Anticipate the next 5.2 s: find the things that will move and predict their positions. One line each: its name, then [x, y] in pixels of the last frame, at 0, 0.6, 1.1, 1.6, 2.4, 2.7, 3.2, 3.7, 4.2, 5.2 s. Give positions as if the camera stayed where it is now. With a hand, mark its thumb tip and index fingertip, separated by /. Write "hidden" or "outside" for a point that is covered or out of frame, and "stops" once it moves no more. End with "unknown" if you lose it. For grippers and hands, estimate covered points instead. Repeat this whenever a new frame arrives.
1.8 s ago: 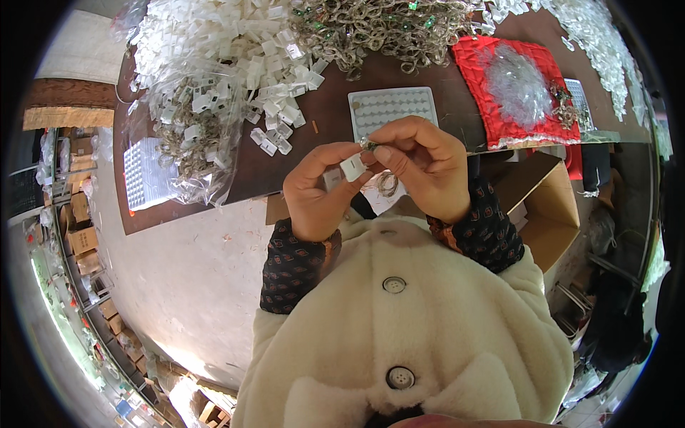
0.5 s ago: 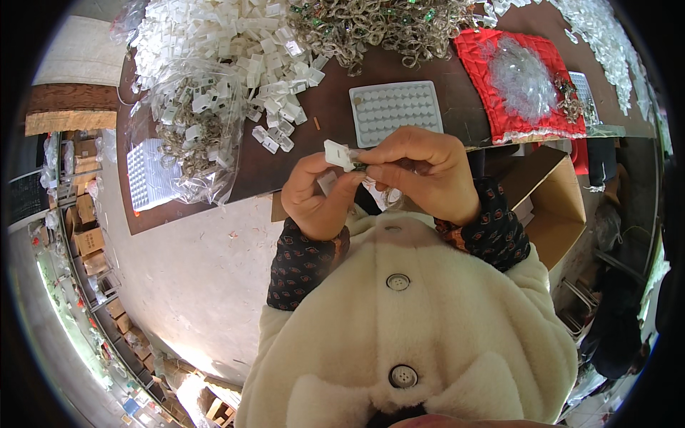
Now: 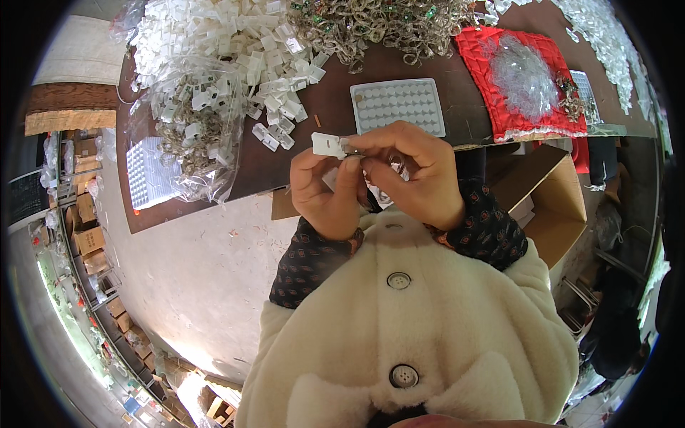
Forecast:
white hinged battery case: [334, 147] [336, 144] [339, 146] [322, 133] [334, 135] [328, 138] [334, 136] [360, 135] [374, 136] [380, 138]
coiled LED wire string: [394, 171] [395, 160] [393, 176] [357, 165] [359, 176] [357, 176] [365, 175] [377, 185] [391, 182] [390, 188]
clear plastic tray cover: [397, 108] [397, 108] [397, 108] [397, 108] [397, 108] [396, 110] [546, 119] hidden hidden hidden
left hand: [350, 160]/[326, 149] [347, 158]/[328, 152] [341, 163]/[332, 153] [317, 146]/[323, 136] [323, 153]/[332, 141] [314, 154]/[323, 142] [319, 152]/[326, 141] [342, 150]/[354, 139] [358, 149]/[369, 139] [368, 152]/[373, 145]
right hand: [371, 167]/[358, 145] [369, 163]/[368, 140] [373, 165]/[373, 137] [375, 104]/[368, 92] [380, 148]/[373, 133] [411, 142]/[412, 134] [538, 162]/[543, 160] [498, 154]/[500, 145] [432, 133]/[432, 124] [393, 147]/[387, 137]

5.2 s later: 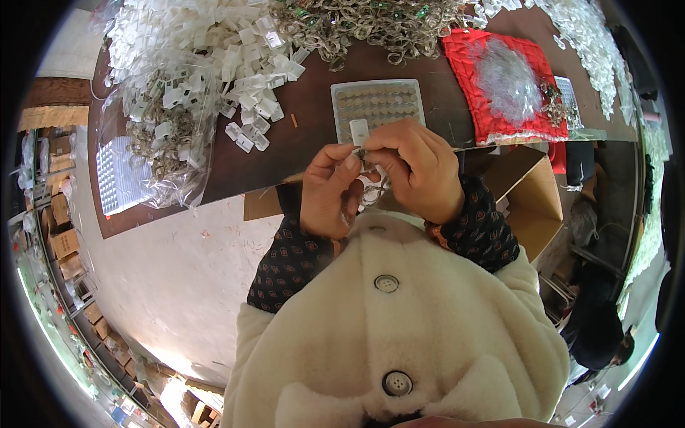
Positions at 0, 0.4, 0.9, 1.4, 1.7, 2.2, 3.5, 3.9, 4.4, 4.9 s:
white hinged battery case: [361, 140] [359, 148] [352, 163] [351, 163] [366, 162] [370, 163] [361, 170] [348, 172] [275, 188] [282, 197]
coiled LED wire string: [370, 193] [371, 194] [353, 210] [360, 207] [376, 194] [371, 201] [366, 202] [355, 205] [291, 218] [293, 214]
left hand: [347, 155]/[353, 147] [341, 160]/[351, 153] [332, 159]/[351, 150] [333, 161]/[360, 153] [350, 156]/[367, 161] [354, 158]/[365, 154] [349, 169]/[352, 156] [336, 172]/[340, 159] [257, 186]/[273, 172] [266, 161]/[279, 155]
right hand: [375, 151]/[371, 141] [369, 144]/[364, 129] [365, 177]/[355, 165] [374, 180]/[365, 163] [473, 120]/[474, 109] [476, 106]/[481, 102] [381, 165]/[377, 161] [367, 168]/[364, 161] [296, 161]/[290, 153] [290, 155]/[292, 150]

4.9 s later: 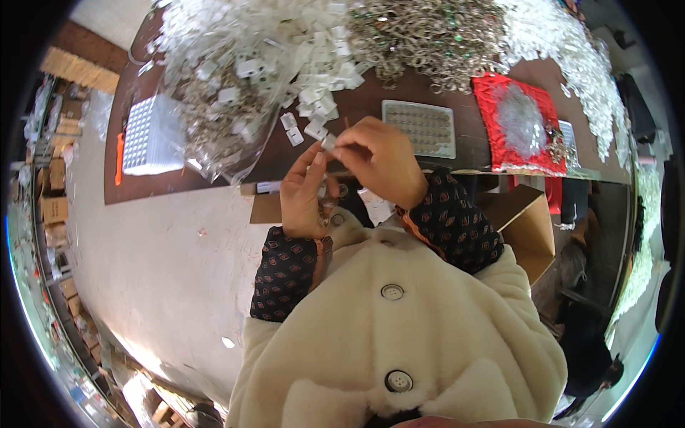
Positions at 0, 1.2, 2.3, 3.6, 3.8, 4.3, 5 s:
white hinged battery case: [322, 190] hidden hidden [361, 167] [359, 168] stops
coiled LED wire string: [330, 209] [367, 203] [364, 203] [379, 210] [380, 209] stops
white hinged battery case: [322, 135] [377, 151] [378, 144] [374, 142] stops
coiled LED wire string: hidden hidden [445, 97] [417, 185] [416, 186] [417, 191] [414, 184]
left hand: [315, 153]/[326, 152] [368, 152]/[382, 162] [371, 151]/[383, 147] [379, 158]/[373, 148] [379, 159]/[371, 148] [379, 166]/[369, 151] [373, 164]/[360, 151]
right hand: [342, 151]/[345, 147] [467, 135]/[481, 110] [450, 97]/[451, 83] [411, 163]/[408, 151] [412, 164]/[408, 153] [409, 168]/[403, 154] [399, 169]/[396, 146]

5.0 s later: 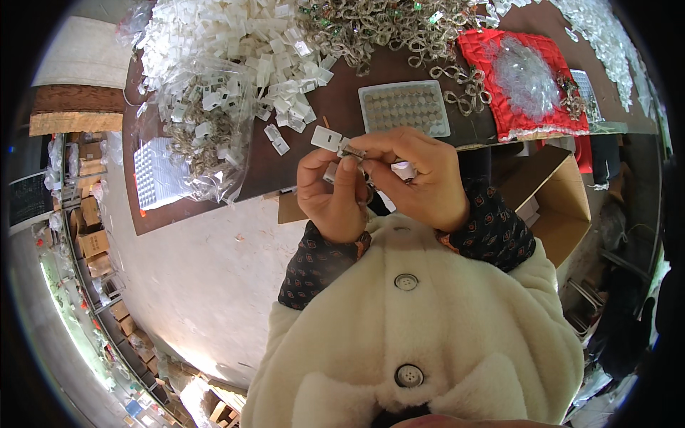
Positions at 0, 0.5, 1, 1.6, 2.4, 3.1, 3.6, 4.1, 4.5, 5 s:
white hinged battery case: [331, 172] [329, 175] [342, 172] [356, 169] [354, 171] hidden hidden hidden hidden hidden
coiled LED wire string: [364, 203] [362, 212] [356, 214] hidden hidden hidden hidden hidden hidden hidden
white hinged battery case: [336, 144] [337, 147] [339, 150] [376, 145] [372, 144] [376, 146] [365, 146] [376, 164] [374, 165] [387, 159]
coiled LED wire string: [394, 178] [396, 171] [369, 187] [398, 185] [395, 186] [397, 188] [389, 202] [393, 204] [382, 211] [403, 196]
left hand: [349, 163]/[333, 154] [339, 163]/[335, 153] [341, 165]/[342, 154] [371, 163]/[371, 149] [368, 161]/[371, 148] [370, 165]/[375, 157] [360, 162]/[372, 153] [360, 167]/[370, 154] [355, 166]/[374, 152] [375, 159]/[396, 156]
right hand: [374, 165]/[361, 144] [372, 163]/[380, 151] [438, 133]/[435, 121] [420, 140]/[416, 131] [414, 157]/[401, 139] [399, 156]/[393, 150] [388, 179]/[382, 159] [387, 168]/[381, 153] [385, 171]/[379, 163] [484, 128]/[485, 114]

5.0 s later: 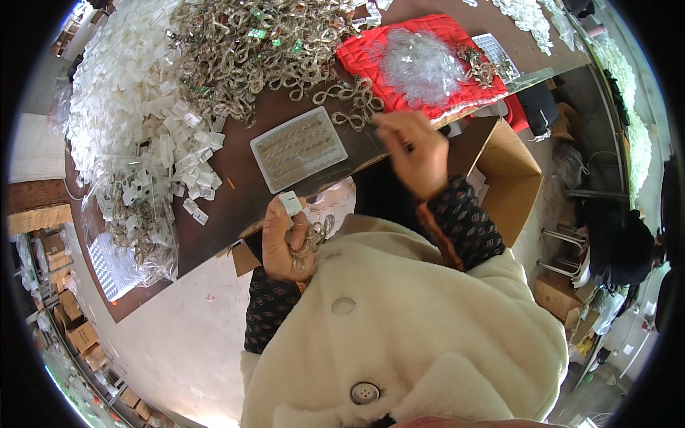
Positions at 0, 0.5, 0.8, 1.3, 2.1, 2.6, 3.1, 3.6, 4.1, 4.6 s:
white hinged battery case: [290, 203] [302, 201] [309, 203] [305, 212] [294, 219] [293, 221] [292, 235] hidden hidden hidden
white hinged battery case: [195, 211] [195, 211] [195, 211] [195, 211] [195, 211] [195, 211] [195, 211] [195, 213] [202, 221] [124, 215]
coiled LED wire string: hidden hidden hidden hidden [364, 97] [367, 94] [393, 80] [367, 146] [347, 168] [334, 183]
left hand: [279, 207]/[298, 197] [288, 207]/[301, 193] [299, 210]/[300, 194] [295, 216]/[297, 206] [281, 206]/[297, 207] [281, 205]/[296, 209] [286, 206]/[291, 210] [211, 210]/[198, 208] [213, 225]/[199, 225] [136, 228]/[119, 228]
right hand: [381, 136]/[376, 124] [392, 108]/[392, 101] [323, 195]/[318, 192] [315, 206]/[313, 201] [356, 82]/[359, 72] [362, 73]/[365, 70] [392, 59]/[389, 53] [346, 142]/[341, 132] [327, 168]/[322, 160] [315, 188]/[308, 181]

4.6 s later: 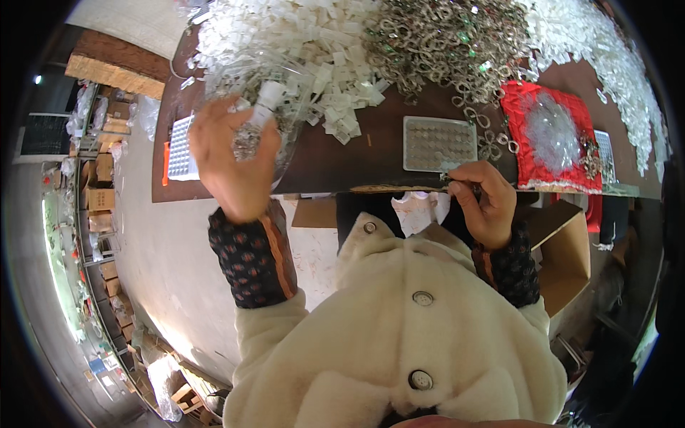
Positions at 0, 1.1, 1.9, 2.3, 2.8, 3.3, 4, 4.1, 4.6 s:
white hinged battery case: [267, 104] [394, 174] [392, 171] [390, 171] [396, 169] [403, 169] [412, 169] stops
coiled LED wire string: [471, 188] [447, 197] [434, 200] [423, 205] [417, 200] [413, 208] [420, 209] [417, 209] [416, 214]
left hand: [270, 123]/[257, 111] [400, 192]/[393, 174] [399, 190]/[385, 179] [392, 190]/[381, 179] [393, 189]/[388, 177] [395, 184]/[394, 173] [404, 188]/[403, 174] stops
right hand: [453, 184]/[453, 175] [427, 189]/[426, 177] [415, 193]/[414, 173] [415, 193]/[425, 175] [415, 202]/[410, 181] [456, 161]/[455, 151] [432, 185]/[433, 176] [430, 190]/[430, 181] [434, 188]/[427, 176]

